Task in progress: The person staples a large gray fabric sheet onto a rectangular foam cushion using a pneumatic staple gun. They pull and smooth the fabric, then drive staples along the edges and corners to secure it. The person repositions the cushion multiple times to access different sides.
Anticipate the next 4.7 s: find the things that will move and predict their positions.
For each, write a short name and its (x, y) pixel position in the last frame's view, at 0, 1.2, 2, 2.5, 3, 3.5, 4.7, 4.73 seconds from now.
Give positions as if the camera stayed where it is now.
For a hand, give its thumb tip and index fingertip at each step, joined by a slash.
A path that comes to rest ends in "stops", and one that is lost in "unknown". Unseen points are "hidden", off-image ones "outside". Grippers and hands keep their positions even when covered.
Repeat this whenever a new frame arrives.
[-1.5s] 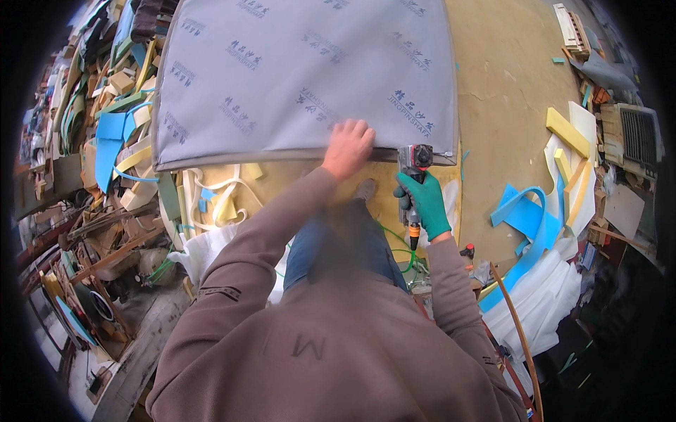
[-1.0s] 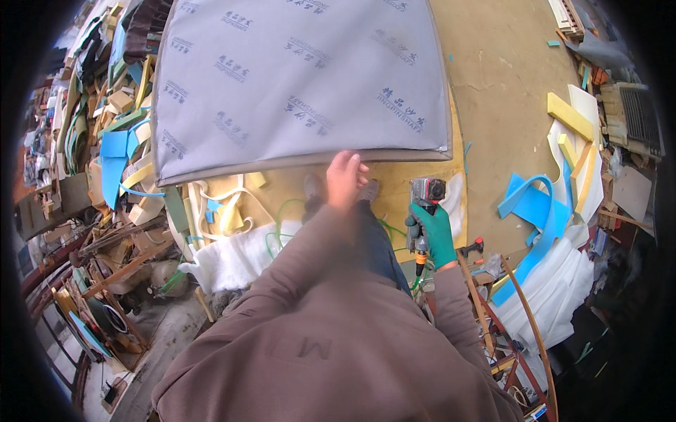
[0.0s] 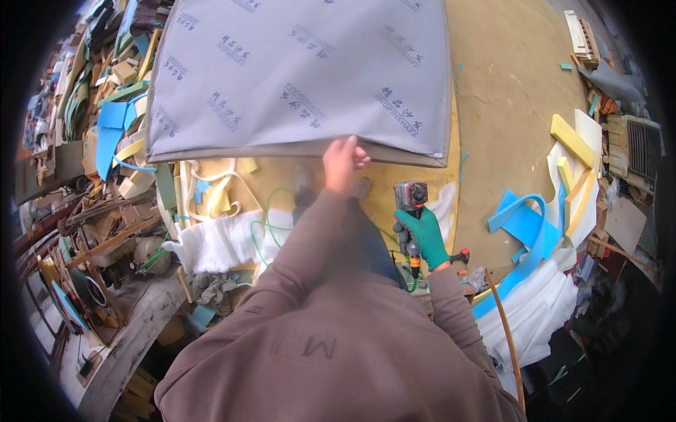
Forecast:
pneumatic staple gun: (410, 212) (375, 175) (433, 178) (419, 175) (375, 169) (342, 167) (240, 162) (240, 162)
gray printed fabric sheet: (300, 61) (299, 65) (306, 60) (299, 59) (296, 58) (290, 53) (280, 49) (281, 49)
green air hose: (412, 288) (397, 261) (414, 264) (411, 265) (381, 262) (330, 264) (253, 243) (250, 242)
left hand: (352, 139)/(355, 146) (346, 176)/(350, 148) (394, 179)/(403, 151) (381, 176)/(390, 150) (304, 170)/(308, 146) (281, 174)/(287, 148) (207, 170)/(209, 148) (206, 169)/(208, 147)
right hand: (398, 213)/(401, 212) (364, 180)/(366, 178) (426, 174)/(423, 180) (408, 170)/(408, 176) (364, 166)/(366, 170) (330, 165)/(334, 169) (229, 159)/(237, 163) (228, 159)/(235, 163)

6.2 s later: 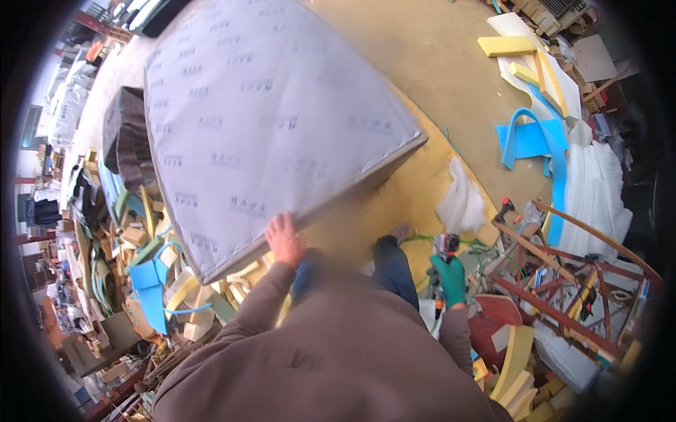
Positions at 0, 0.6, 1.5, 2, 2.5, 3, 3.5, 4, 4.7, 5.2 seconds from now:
pneumatic staple gun: (443, 262) (509, 164) (387, 18) (347, 10) (351, 13) (347, 12) (334, 29) (357, 58) (356, 37) (382, 48)
gray printed fabric sheet: (259, 121) (259, 121) (259, 121) (259, 121) (249, 109) (252, 110) (265, 111) (227, 123) stops
green air hose: hidden hidden (468, 31) (417, 1) outside outside (388, 2) (396, 15) (392, 14) (485, 114)
left hand: (301, 236)/(289, 213) (406, 152)/(395, 131) (398, 103)/(373, 103) (358, 70)/(348, 70) (348, 77)/(345, 78) (350, 74)/(344, 74) (364, 66)/(344, 66) (383, 82)/(363, 87) (469, 95)/(469, 101) (483, 99)/(484, 105)
right hand: (435, 257)/(435, 261) (502, 160)/(500, 163) (385, 21)/(388, 24) (347, 14)/(347, 17) (355, 16)/(356, 19) (350, 15)/(351, 18) (334, 32)/(338, 34) (361, 60)/(364, 62) (367, 37)/(369, 39) (423, 14)/(424, 16)

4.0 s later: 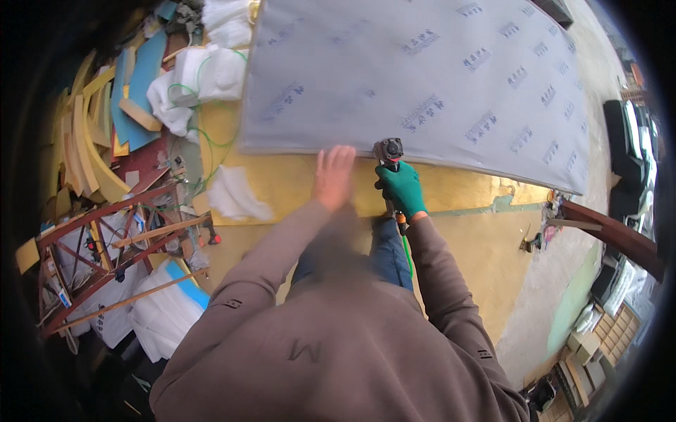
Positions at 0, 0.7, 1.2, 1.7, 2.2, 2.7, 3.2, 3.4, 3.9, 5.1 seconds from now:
pneumatic staple gun: (389, 169) (419, 193) (382, 206) (345, 219) (309, 231) (431, 260) (441, 262) (449, 251) (539, 258) (541, 196)
green air hose: (409, 258) (416, 257) (268, 263) (244, 227) (225, 257) (388, 302) (395, 294) (405, 280) (480, 285) (526, 254)
left hand: (346, 176)/(353, 150) (291, 263)/(289, 258) (282, 274)/(279, 272) (272, 262)/(267, 259) (301, 239)/(301, 238) (351, 289)/(351, 284) (316, 359)/(318, 361) (341, 352)/(341, 349) (364, 287)/(356, 285) (501, 196)/(515, 173)
right hand: (382, 169)/(381, 174) (409, 204)/(408, 205) (407, 302)/(406, 302) (406, 301)/(405, 301) (424, 255)/(415, 246) (444, 258)/(439, 253) (451, 250)/(447, 251) (461, 244)/(456, 233) (547, 257)/(545, 250) (539, 192)/(536, 194)

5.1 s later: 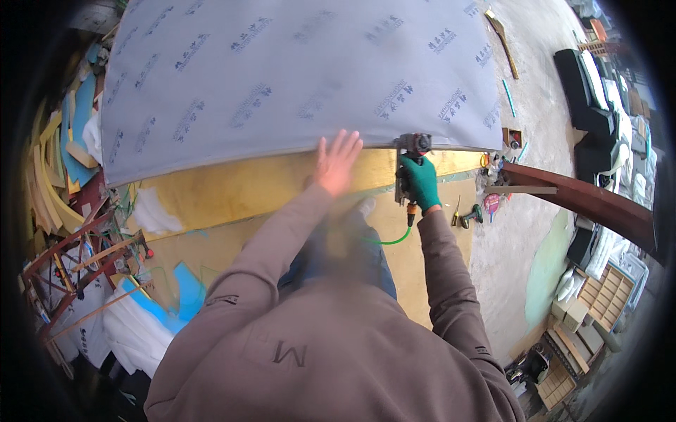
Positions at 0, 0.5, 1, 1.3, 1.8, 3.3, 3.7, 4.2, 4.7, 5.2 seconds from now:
pneumatic staple gun: (410, 162) (342, 158) (300, 151) (417, 172) (518, 212) (497, 69) hidden hidden hidden hidden
gray printed fabric sheet: (301, 58) (301, 58) (301, 58) (301, 58) (301, 58) (361, 38) (373, 43) (403, 16) (411, 20) (412, 24)
green air hose: (395, 242) (352, 242) (347, 230) (409, 242) (472, 247) (483, 38) stops
left hand: (346, 173)/(358, 141) (291, 185)/(288, 149) (274, 188)/(267, 155) (282, 176)/(269, 147) (438, 161)/(441, 131) (445, 184)/(445, 197) (448, 194)/(451, 205) (444, 200)/(445, 204) (454, 199)/(456, 203) (459, 195)/(460, 198)
right hand: (403, 157)/(403, 161) (331, 161)/(332, 166) (295, 162)/(297, 160) (405, 176)/(404, 177) (517, 207)/(514, 208) (498, 99)/(490, 96) (500, 86)/(491, 86) outside stops

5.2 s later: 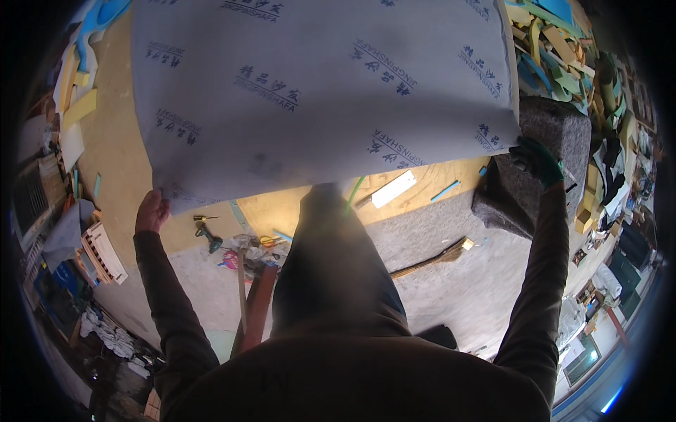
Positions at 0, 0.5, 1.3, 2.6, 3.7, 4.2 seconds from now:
pneumatic staple gun: hidden hidden hidden (361, 239) (466, 207) (461, 212)
gray printed fabric sheet: (322, 63) (326, 57) (308, 18) outside outside outside
green air hose: (354, 194) (354, 194) hidden (420, 207) (478, 225) (477, 203)
left hand: (157, 190)/(158, 194) (157, 194)/(157, 199) (487, 141)/(494, 136) (489, 134)/(502, 136) (487, 142)/(499, 123) (487, 133)/(489, 129)
right hand: (524, 139)/(515, 137) (514, 141)/(507, 138) (509, 136)/(500, 130) (340, 227)/(343, 221) (459, 216)/(455, 214) (456, 220)/(456, 212)

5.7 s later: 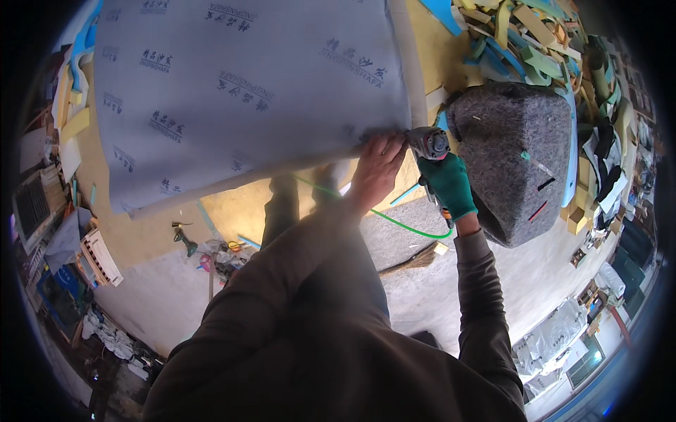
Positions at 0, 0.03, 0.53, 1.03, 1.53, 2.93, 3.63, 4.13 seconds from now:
pneumatic staple gun: (430, 158) (429, 158) (447, 188) (437, 169) (314, 167) (42, 176) hidden hidden
gray printed fabric sheet: (243, 69) (243, 68) (240, 67) outside stops
green air hose: (396, 222) (396, 222) (392, 260) (375, 244) (263, 264) (29, 164) hidden hidden
left hand: (395, 164)/(402, 139) (395, 164)/(402, 139) (367, 159)/(380, 139) (378, 181)/(384, 166) (261, 263)/(255, 242) (40, 197)/(46, 189) unknown
right hand: (419, 161)/(424, 169) (418, 161)/(424, 169) (436, 182)/(434, 179) (438, 167)/(428, 163) (333, 147)/(309, 136) (44, 180)/(43, 179) unknown

